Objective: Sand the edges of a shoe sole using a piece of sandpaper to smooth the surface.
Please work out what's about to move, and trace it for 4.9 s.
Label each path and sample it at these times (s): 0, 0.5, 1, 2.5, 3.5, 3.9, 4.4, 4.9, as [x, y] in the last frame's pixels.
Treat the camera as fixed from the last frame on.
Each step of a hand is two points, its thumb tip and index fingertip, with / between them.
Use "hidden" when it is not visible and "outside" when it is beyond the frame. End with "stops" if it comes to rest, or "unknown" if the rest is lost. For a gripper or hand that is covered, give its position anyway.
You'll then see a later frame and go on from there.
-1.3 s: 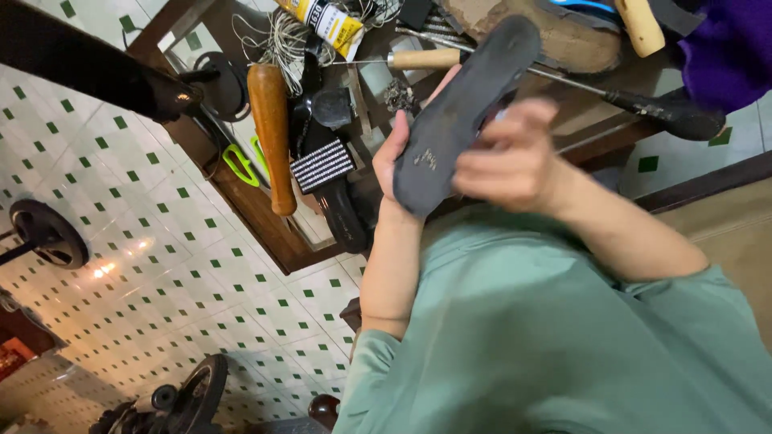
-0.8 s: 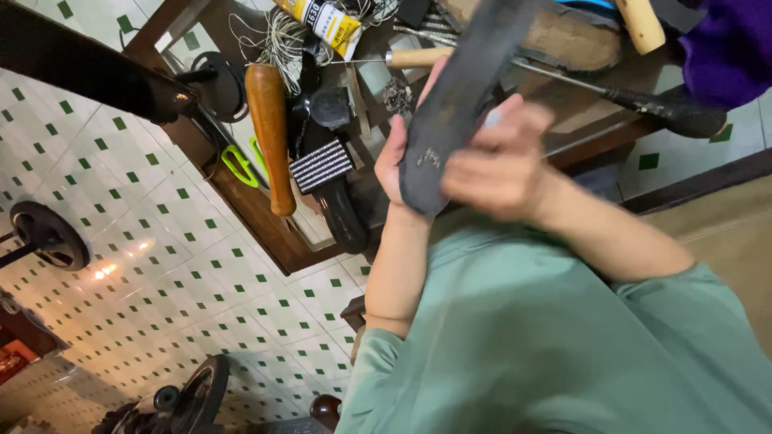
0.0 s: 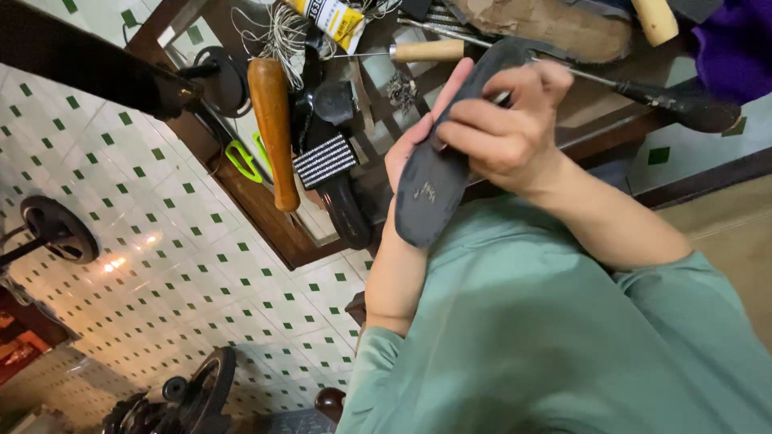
black shoe sole: [451, 145] [466, 139] [473, 125] [434, 152] [452, 136] [446, 153] [415, 163] [423, 173]
small piece of sandpaper: [444, 136] [434, 170] [426, 201] [432, 123] [416, 155] [476, 59] hidden hidden
left hand: [426, 119]/[465, 70] [439, 121]/[480, 65] [451, 109]/[486, 56] [410, 132]/[428, 87] [426, 196]/[438, 110] [419, 207]/[431, 114] [368, 176]/[411, 133] [371, 192]/[427, 146]
right hand: [448, 130]/[441, 140] [456, 148]/[429, 163] [421, 230]/[406, 233] [457, 145]/[436, 122] [438, 163]/[430, 145] [488, 85]/[474, 77] [466, 166]/[454, 125] [467, 144]/[434, 94]

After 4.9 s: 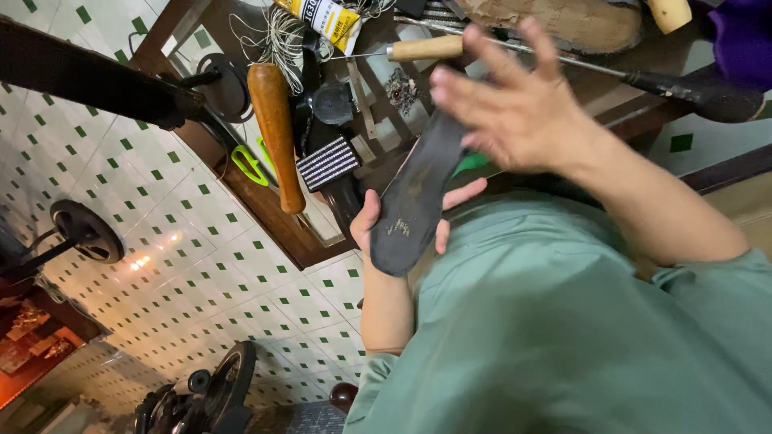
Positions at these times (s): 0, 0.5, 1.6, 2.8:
black shoe sole: [425, 175] [449, 174] [482, 113] [449, 185]
left hand: [371, 195]/[429, 146] [446, 155]/[453, 173] [441, 150]/[441, 159] [447, 208]/[444, 198]
right hand: [469, 144]/[433, 94] [451, 108]/[452, 111] outside [472, 49]/[444, 93]

